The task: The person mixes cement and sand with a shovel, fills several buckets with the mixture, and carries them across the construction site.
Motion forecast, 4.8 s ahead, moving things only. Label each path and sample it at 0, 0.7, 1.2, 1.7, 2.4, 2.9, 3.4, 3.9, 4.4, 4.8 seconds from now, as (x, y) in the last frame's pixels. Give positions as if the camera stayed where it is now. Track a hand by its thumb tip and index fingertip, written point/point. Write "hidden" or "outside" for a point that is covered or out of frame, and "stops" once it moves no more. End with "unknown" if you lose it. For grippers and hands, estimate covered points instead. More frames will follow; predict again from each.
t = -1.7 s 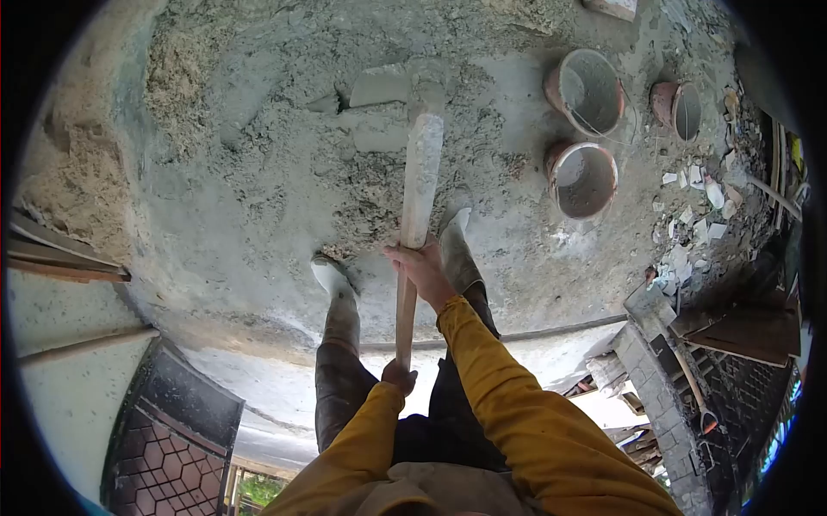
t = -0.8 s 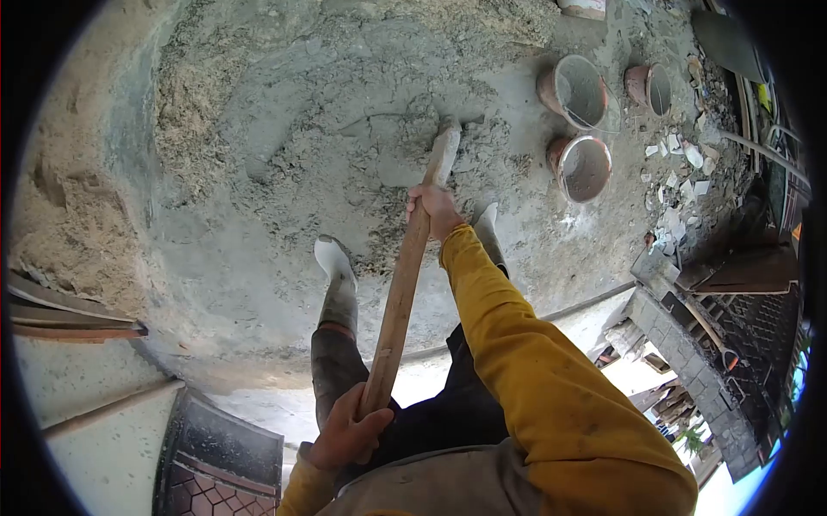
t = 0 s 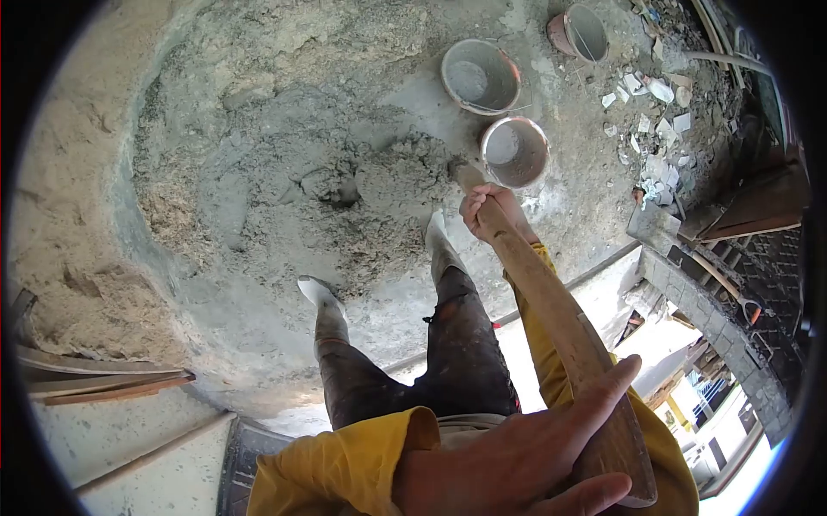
wooden-handled hoe: (498, 226) (467, 207) (401, 250) (391, 266) (498, 228) (503, 228) (437, 264) (299, 296) (395, 246) (489, 164)
left hand: (617, 498)/(618, 365) (344, 272)/(348, 258) (324, 405)/(321, 387) (371, 454)/(396, 374) (389, 364)/(393, 333) (400, 346)/(402, 327) (337, 374)/(337, 357) (275, 425)/(267, 392) outside/(449, 453) (419, 435)/(415, 352)
right hand: (477, 188)/(482, 193) (483, 191)/(483, 190) (397, 237)/(397, 242) (410, 214)/(412, 217) (514, 197)/(513, 199) (518, 199)/(518, 201) (453, 227)/(451, 230) (315, 244)/(316, 250) (412, 174)/(413, 176) (497, 118)/(497, 122)

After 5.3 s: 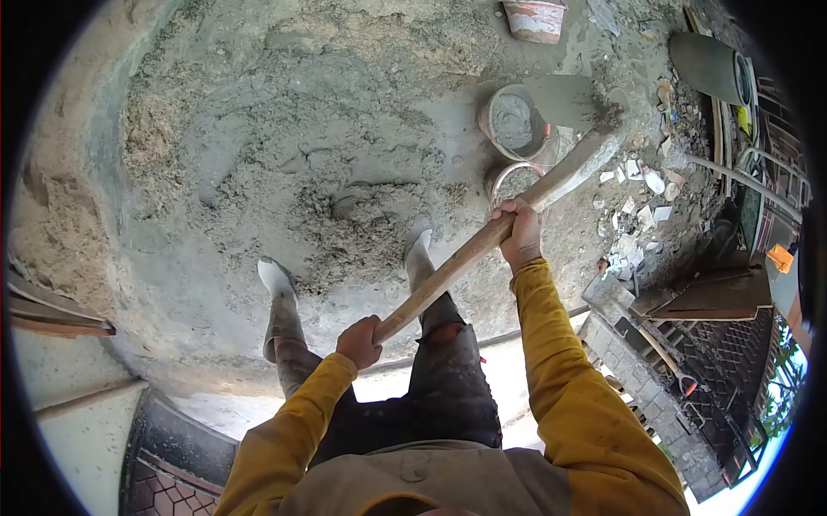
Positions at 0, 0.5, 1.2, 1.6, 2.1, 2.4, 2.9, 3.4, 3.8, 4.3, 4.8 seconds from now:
wooden-handled hoe: (504, 224) (337, 289) (554, 251) (491, 207) (451, 233) (329, 257) (319, 255) (318, 244) (310, 247) stops
pink and white cement-stained bucket: (534, 19) (534, 19) (534, 19) (534, 19) (534, 19) (534, 19) (534, 19) (534, 19) (534, 19) (534, 19) (570, 15)
left hand: (381, 345)/(377, 330) (274, 439)/(274, 397) outside/(644, 469) (375, 328)/(377, 297) (321, 375)/(317, 357) (287, 428)/(273, 397) (284, 403)/(273, 385) (285, 395)/(275, 384) (425, 160)/(414, 153) outside/(530, 4) (581, 20)/(574, 26)
right hand: (506, 203)/(507, 201) (335, 254)/(337, 257) (538, 200)/(536, 203) (500, 181)/(505, 181) (448, 214)/(448, 214) (319, 248)/(319, 252) (472, 252)/(468, 255) (600, 273)/(596, 272) (602, 230)/(601, 230) (616, 144)/(603, 144) (643, 136)/(641, 129)

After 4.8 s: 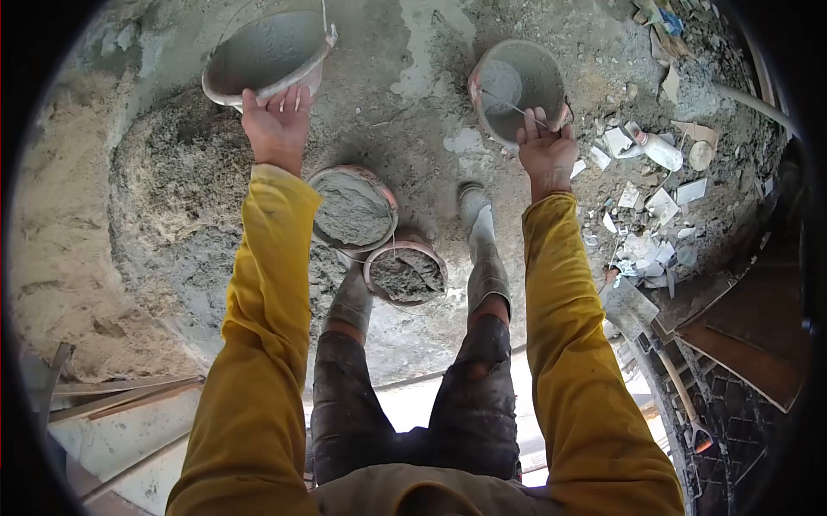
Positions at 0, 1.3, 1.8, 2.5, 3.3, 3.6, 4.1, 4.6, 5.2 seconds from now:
pink and white cement-stained bucket: (267, 58) (376, 432) (397, 411) (414, 346) (424, 331) stops
dark reddish cement-stained bucket: (518, 93) (437, 420) (459, 405) (478, 358) (469, 354) stops
left hand: (241, 94)/(271, 81) (351, 477)/(358, 478) (419, 460)/(422, 452) (415, 388)/(415, 386) (413, 383)/(417, 375) (373, 418)/(374, 404) (304, 452)/(312, 445) (263, 461)/(269, 448) (246, 455)/(247, 446)
right hand: (569, 121)/(553, 117) (422, 479)/(435, 481) (423, 445)/(430, 447) (474, 391)/(478, 389) (455, 400)/(462, 387) (410, 442)/(415, 429) (364, 484)/(373, 467) (365, 455)/(367, 449) (349, 449)/(350, 445)

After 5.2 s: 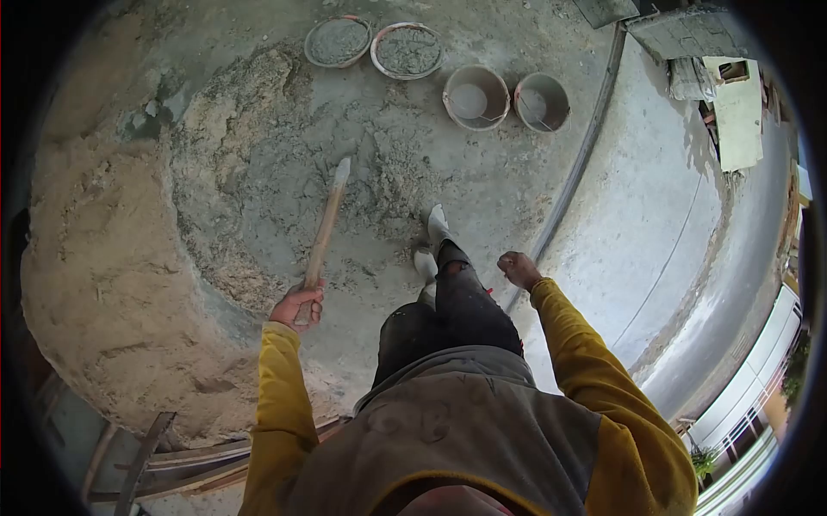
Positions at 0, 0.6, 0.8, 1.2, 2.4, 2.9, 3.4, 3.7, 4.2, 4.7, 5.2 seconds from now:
wooden-handled hoe: (327, 226) (371, 253) (367, 264) (360, 289) (355, 289) (390, 224) (491, 137) (470, 163) (455, 191) (322, 251) (383, 177)
left hand: (312, 287)/(318, 284) (365, 365)/(360, 347) (331, 372)/(328, 356) (316, 382)/(314, 376) (295, 378)/(290, 371) (236, 274)/(292, 246) (279, 332)/(353, 254) (377, 271)/(378, 254) (363, 298)/(361, 286) (260, 355)/(270, 337) (233, 288)/(282, 228)
right hand: (497, 263)/(498, 264) (350, 239)/(364, 241) (336, 250)/(346, 254) (327, 289)/(329, 292) (338, 272)/(339, 275) (360, 200)/(362, 202) (456, 104)/(455, 108) (445, 138)/(458, 135) (406, 166)/(413, 166) (294, 243)/(297, 245) (341, 169)/(341, 173)

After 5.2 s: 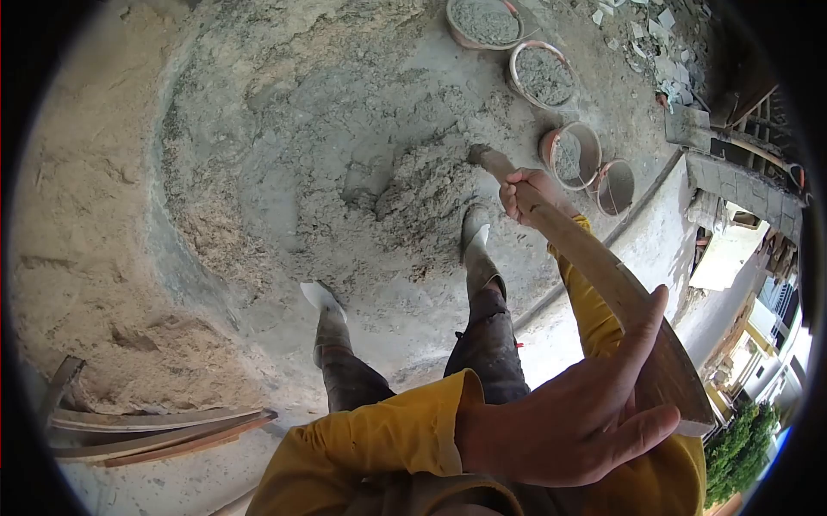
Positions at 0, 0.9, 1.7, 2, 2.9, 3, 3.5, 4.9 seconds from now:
wooden-handled hoe: (536, 210) (567, 226) (454, 279) (383, 307) (700, 304) (702, 291) (601, 237) (463, 291)
left hand: (672, 415)/(646, 300) (449, 307)/(451, 289) (370, 371)/(368, 351) (311, 402)/(306, 378) (753, 433)/(740, 392) (724, 418)/(713, 363) (500, 281)/(503, 266) (513, 461)/(516, 381)
right hand: (508, 176)/(506, 180) (568, 214)/(575, 212) (465, 252)/(466, 255) (389, 279)/(388, 280) (657, 267)/(655, 270) (675, 257)/(672, 259) (607, 224)/(608, 228) (447, 252)/(450, 257)

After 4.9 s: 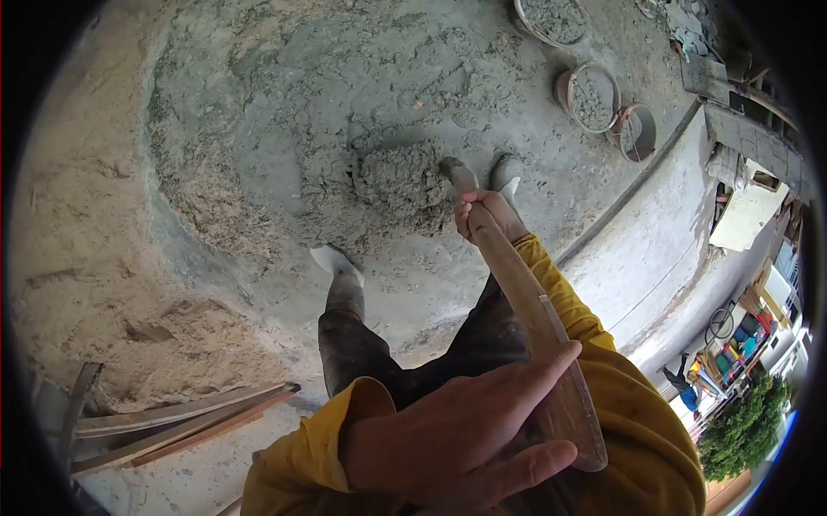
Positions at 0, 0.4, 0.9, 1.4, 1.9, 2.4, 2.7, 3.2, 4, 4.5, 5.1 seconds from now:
wooden-handled hoe: (488, 235) (694, 231) (609, 185) (616, 212) (433, 249) (394, 237) hidden hidden (517, 153) stops
right hand: (464, 196)/(468, 200) (680, 194)/(677, 197) (641, 162)/(641, 164) (661, 205)/(659, 204) (582, 296)/(583, 284) (624, 326)/(623, 324) (698, 257)/(694, 250) (701, 256)/(695, 255) (695, 185)/(691, 185) (650, 169)/(646, 168) (650, 166)/(647, 163)

